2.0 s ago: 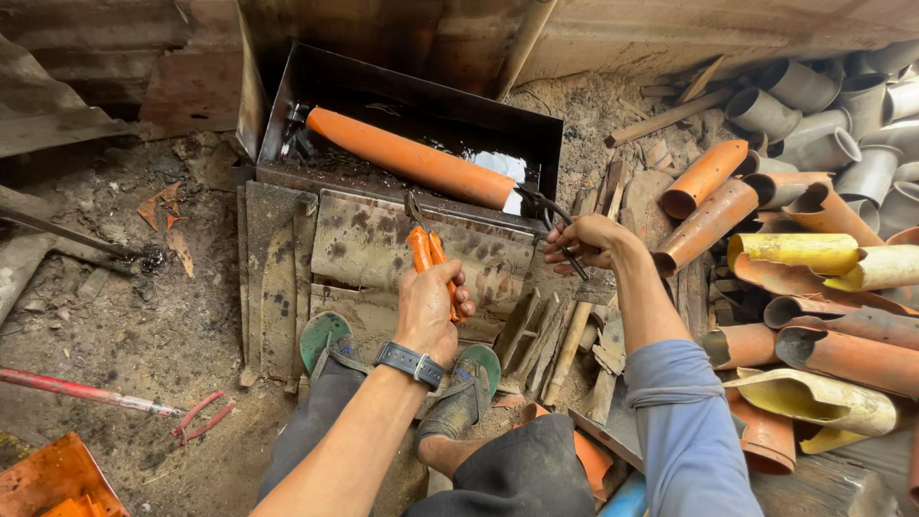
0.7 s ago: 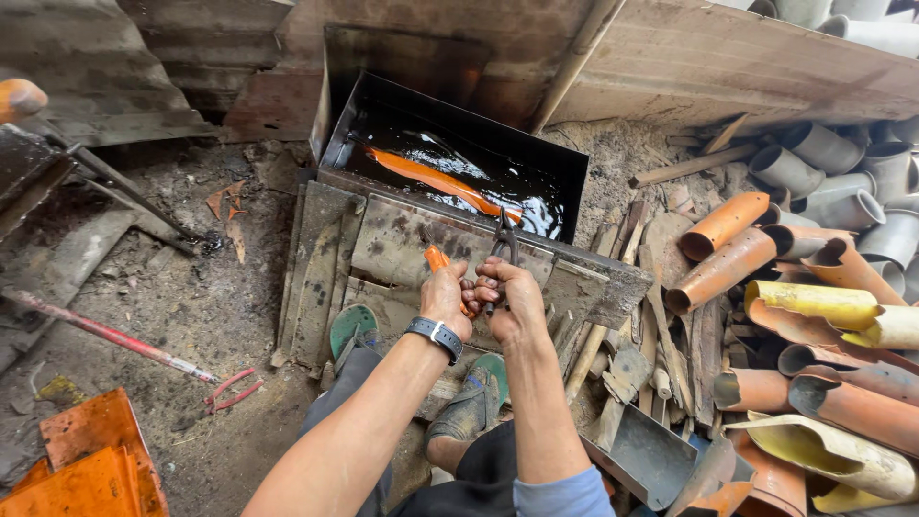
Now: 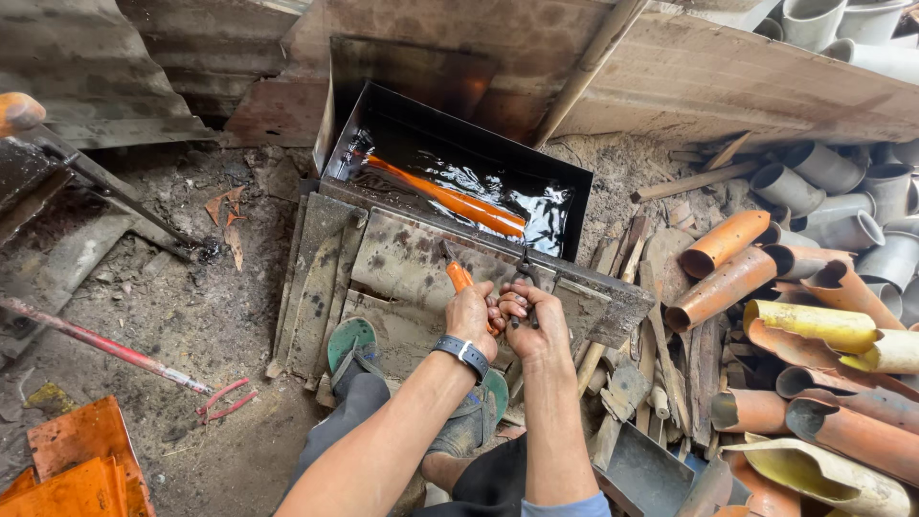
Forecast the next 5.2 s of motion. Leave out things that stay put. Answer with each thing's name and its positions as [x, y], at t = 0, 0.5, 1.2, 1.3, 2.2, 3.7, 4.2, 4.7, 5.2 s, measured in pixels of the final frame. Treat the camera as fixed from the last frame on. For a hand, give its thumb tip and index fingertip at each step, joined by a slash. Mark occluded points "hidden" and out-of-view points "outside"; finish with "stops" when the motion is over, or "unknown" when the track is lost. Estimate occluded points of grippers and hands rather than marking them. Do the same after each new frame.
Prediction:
orange-handled pliers: [458, 276] [456, 276] [446, 276] [445, 274] [438, 263] [448, 288] [455, 296] [436, 291] [378, 286]
dark metal tongs: [523, 276] [519, 273] [519, 267] [519, 269] [445, 250] [459, 272] [466, 279] [447, 274] [394, 265]
pale bamboo stick: [590, 363] [590, 363] [590, 363] [590, 363] [607, 357] [582, 373] [614, 412] [609, 381] [609, 386]
left hand: [486, 283]/[484, 292] [485, 282]/[482, 289] [473, 277]/[467, 288] [473, 277]/[467, 286] [447, 278]/[446, 286] [456, 317]/[454, 322] [468, 328]/[468, 336] [438, 326]/[437, 319] [387, 320]/[382, 324]
right hand: [520, 287]/[520, 282] [519, 283]/[517, 279] [503, 278]/[507, 273] [503, 278]/[506, 272] [592, 387]/[606, 383] [602, 411]/[604, 401] [657, 480]/[656, 466] [648, 420]/[645, 404] [645, 421]/[641, 410]

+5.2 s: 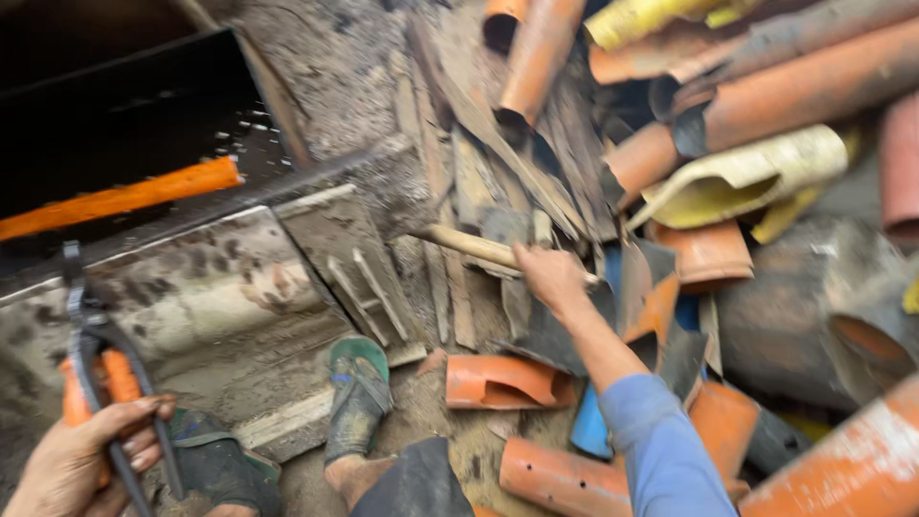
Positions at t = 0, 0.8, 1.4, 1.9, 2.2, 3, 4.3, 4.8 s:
long split orange plastic pipe: [108, 201] [108, 201] [108, 201] [108, 201] [108, 201] [108, 201] [129, 206] [146, 202]
orange-handled pliers: [95, 381] [140, 367] [168, 375] [113, 334] [35, 346] [180, 304] [124, 300] [150, 283]
dark metal tongs: [95, 342] [149, 332] [177, 341] [95, 281] [57, 299] [173, 232] [191, 198] [169, 177]
pale bamboo stick: [488, 250] [448, 238] [475, 271] [383, 327] stops
left hand: [141, 404]/[157, 403] [187, 389]/[184, 378] [224, 390]/[225, 391] [140, 334]/[159, 324] [56, 347]/[99, 341] [215, 288]/[216, 300] [148, 278]/[160, 293] [166, 263]/[177, 264]
right hand: [543, 259]/[534, 250] [466, 243]/[463, 234] [474, 318]/[514, 293] [176, 416]/[196, 328] [130, 384]/[139, 356] [215, 290]/[209, 268] [225, 185]/[233, 184] [188, 174]/[205, 169]

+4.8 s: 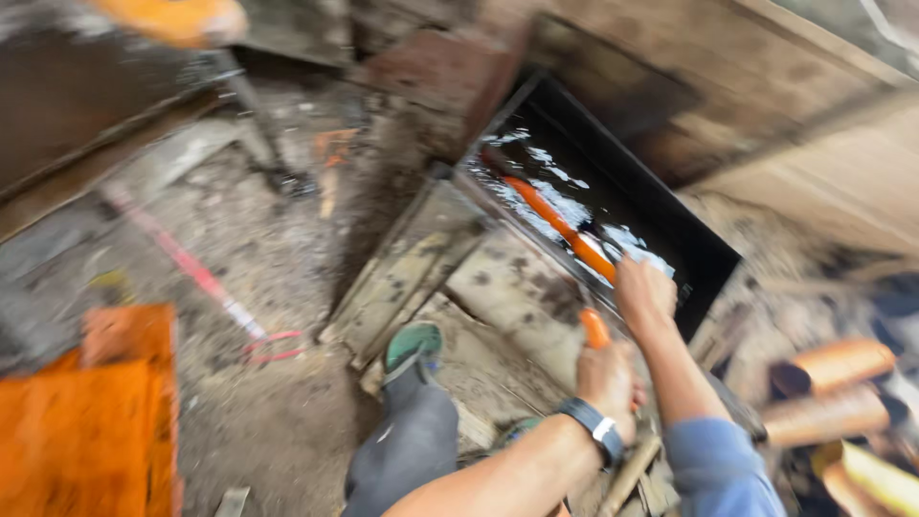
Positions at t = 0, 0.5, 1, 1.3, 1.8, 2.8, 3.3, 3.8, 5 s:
long split orange plastic pipe: [557, 223] [527, 193] [550, 213] [550, 226] [561, 232] [542, 217] [545, 208] [540, 212] [568, 223]
orange-handled pliers: [593, 327] [591, 328] [594, 329] [593, 330] [593, 327] [587, 321] [586, 320] [588, 318] [572, 302]
dark metal tongs: [609, 251] [606, 239] [602, 257] [608, 240] [610, 253] [598, 267] [601, 247] [604, 241] [634, 235]
left hand: [631, 346]/[626, 347] [625, 346]/[618, 354] [626, 350]/[622, 358] [625, 349]/[622, 356] [628, 347]/[622, 353] [622, 338]/[615, 344] [619, 335]/[615, 343] [622, 335]/[617, 343] [605, 318]/[601, 328]
right hand: [627, 270]/[629, 272] [623, 257]/[627, 258] [631, 274]/[637, 268] [630, 260]/[633, 265] [642, 276]/[630, 257] [628, 282]/[629, 279] [630, 267]/[636, 272] [632, 279]/[645, 272] [668, 260]/[676, 264]

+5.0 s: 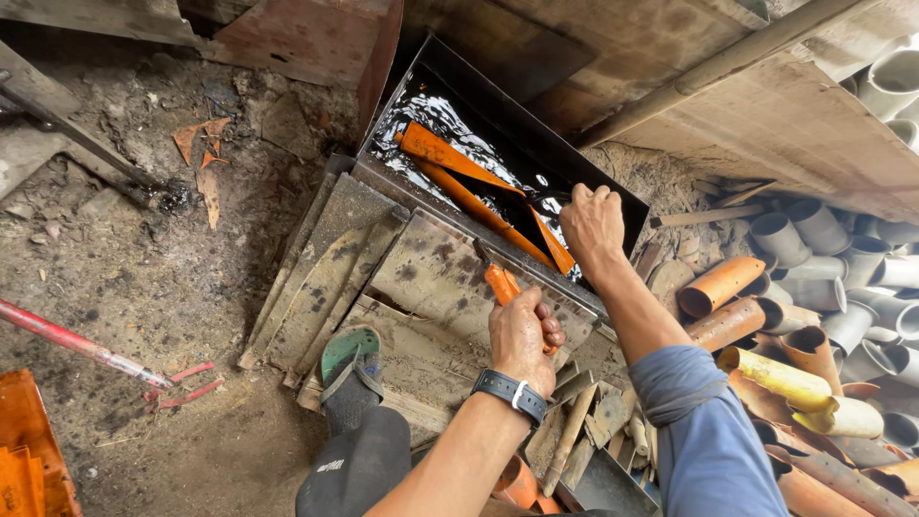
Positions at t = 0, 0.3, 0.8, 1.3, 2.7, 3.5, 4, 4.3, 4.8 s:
long split orange plastic pipe: [485, 195] [484, 201] [475, 201] hidden [499, 223] [503, 191] [502, 203] [476, 179] [471, 182]
dark metal tongs: [550, 200] [529, 206] [517, 212] [517, 215] [524, 215] [569, 207] [534, 216] stops
right hand: [584, 220]/[591, 222] [559, 223]/[566, 225] [540, 213]/[547, 221] [541, 222]/[548, 218] [553, 220]/[558, 225] [606, 215]/[609, 209] [562, 218]/[565, 219] [554, 220]/[558, 220] [553, 220]/[553, 215]

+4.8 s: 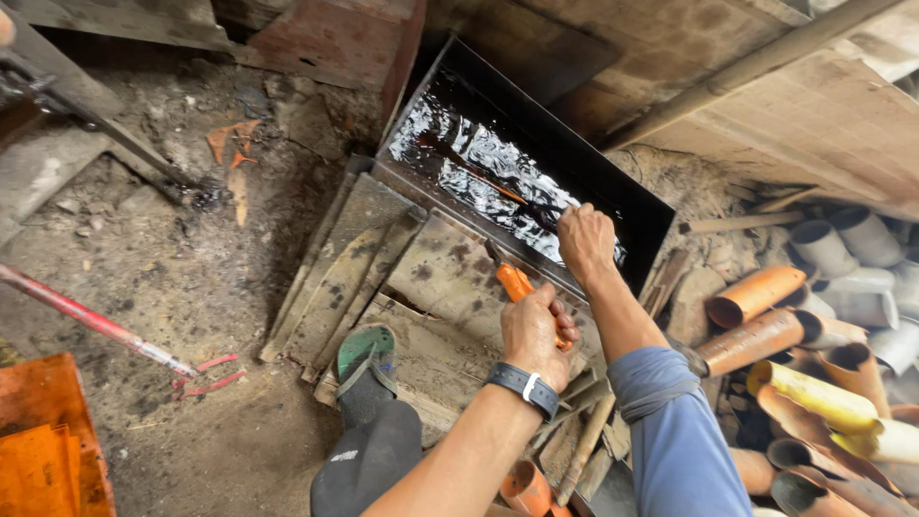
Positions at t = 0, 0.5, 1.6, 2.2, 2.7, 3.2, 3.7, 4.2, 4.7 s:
long split orange plastic pipe: [491, 184] [512, 195] [510, 197] [531, 194] [540, 182] [527, 189] [520, 193] [528, 186] [515, 176]
orange-handled pliers: [514, 281] [523, 287] [527, 263] [546, 246] [520, 225] [516, 207] [524, 216] [533, 213] [510, 198]
dark metal tongs: [547, 217] [581, 213] [587, 214] [630, 220] [648, 221] [632, 235] [630, 284] [530, 324] [535, 274]
left hand: [550, 286]/[548, 297] [553, 292]/[554, 305] [555, 277]/[551, 278] [571, 249]/[568, 249] [542, 238]/[537, 226] [535, 232]/[530, 220] [544, 245]/[534, 240] [552, 242]/[545, 240] [532, 225]/[525, 224]
right hand: [573, 223]/[574, 218] [617, 226]/[615, 220] [624, 226]/[624, 216] [676, 247]/[678, 221] [715, 236]/[695, 202] [684, 251]/[670, 215] [674, 331]/[678, 301] [507, 375]/[498, 335] [516, 318]/[515, 292]

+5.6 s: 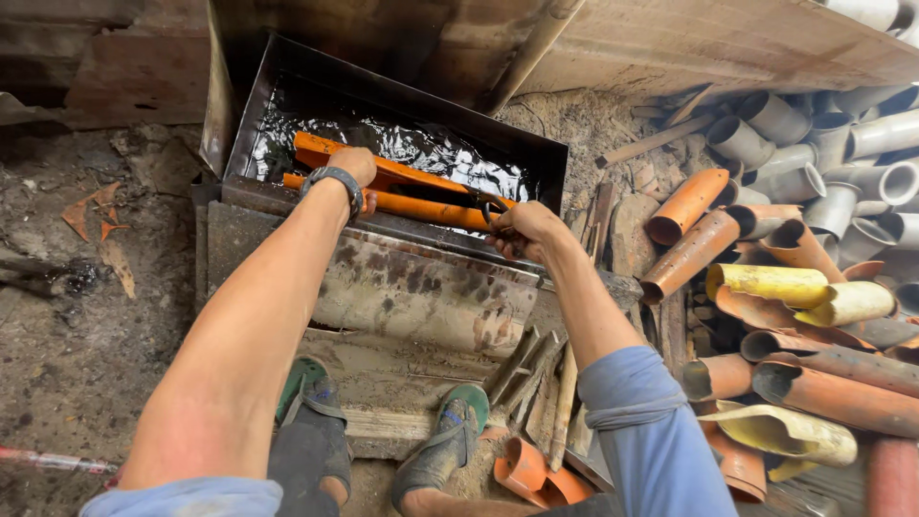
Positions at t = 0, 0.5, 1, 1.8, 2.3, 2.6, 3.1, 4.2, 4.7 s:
long split orange plastic pipe: [402, 187] [393, 180] [392, 172] [358, 60] [333, 73] [345, 60] [381, 124] [327, 115] [316, 106]
orange-handled pliers: hidden hidden [351, 179] [368, 64] [356, 133] [372, 144] [361, 170] [321, 171] [322, 172]
dark metal tongs: [492, 211] [480, 206] [481, 205] [450, 214] [435, 227] [452, 220] [484, 220] [457, 219] [451, 223]
left hand: [370, 156]/[382, 166] [379, 163]/[370, 171] [367, 138]/[358, 161] [395, 96]/[366, 91] [379, 175]/[341, 161] [396, 189]/[347, 155] [389, 203]/[352, 190] [353, 210]/[316, 194] [355, 209]/[322, 198]
right hand: [497, 218]/[492, 227] [483, 198]/[486, 212] [491, 208]/[487, 219] [452, 239]/[446, 237] [426, 252]/[406, 254] [440, 248]/[426, 253] [457, 254]/[452, 256] [439, 263]/[430, 262] [437, 268]/[427, 266]

